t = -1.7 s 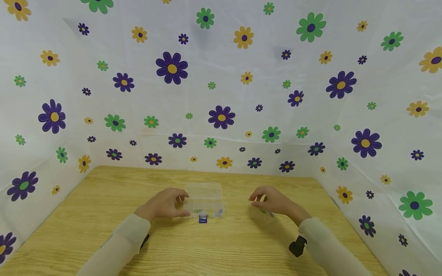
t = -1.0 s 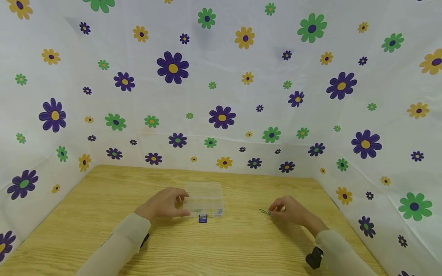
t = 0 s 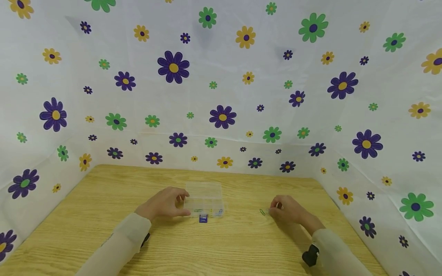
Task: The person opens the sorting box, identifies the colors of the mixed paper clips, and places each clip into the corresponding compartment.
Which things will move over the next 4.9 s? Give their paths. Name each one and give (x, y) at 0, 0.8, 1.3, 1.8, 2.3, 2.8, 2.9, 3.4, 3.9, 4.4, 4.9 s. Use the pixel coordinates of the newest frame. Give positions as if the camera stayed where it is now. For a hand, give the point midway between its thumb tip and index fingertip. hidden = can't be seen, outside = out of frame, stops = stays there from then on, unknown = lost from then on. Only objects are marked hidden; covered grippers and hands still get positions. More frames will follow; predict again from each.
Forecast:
light blue paper clip: (267, 210) (249, 202) (235, 202) (224, 203) (220, 204) (218, 207) (218, 207) hidden hidden hidden hidden
right hand: (270, 208) (252, 200) (238, 201) (229, 202) (225, 204) (222, 206) (222, 206) (229, 199) (243, 199) (255, 196) (270, 198)

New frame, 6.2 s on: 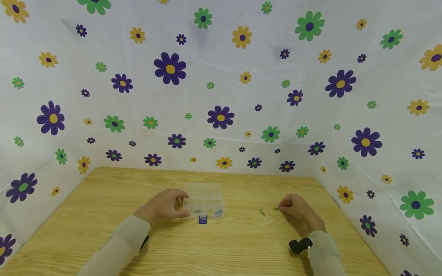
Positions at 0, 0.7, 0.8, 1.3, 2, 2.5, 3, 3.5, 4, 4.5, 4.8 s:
green paper clip: (276, 209) (263, 203) (259, 203) (245, 202) (225, 201) (213, 203) (205, 205) (200, 209) (198, 211) hidden hidden
right hand: (279, 206) (266, 202) (263, 202) (248, 201) (229, 199) (219, 202) (210, 203) (205, 205) (204, 206) (212, 202) (222, 202)

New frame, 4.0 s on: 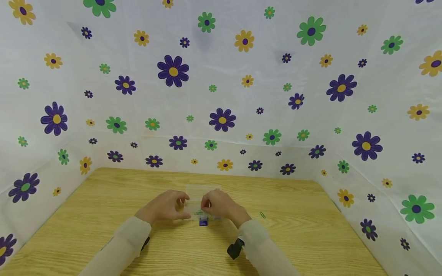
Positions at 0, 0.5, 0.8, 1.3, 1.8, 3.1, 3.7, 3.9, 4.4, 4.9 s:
green paper clip: (262, 215) (262, 215) (262, 215) (262, 215) (262, 215) (261, 216) (251, 209) (246, 207) (234, 203) (226, 203)
right hand: (205, 207) (213, 204) (223, 203) (240, 206) (258, 209) (262, 213) (254, 207) (249, 205) (238, 201) (230, 201)

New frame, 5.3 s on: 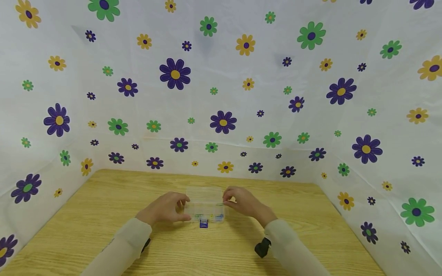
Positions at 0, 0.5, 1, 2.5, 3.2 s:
green paper clip: (220, 204) (215, 204) (208, 205) (200, 214) (200, 215)
right hand: (224, 201) (220, 200) (213, 203) (205, 210) (205, 210)

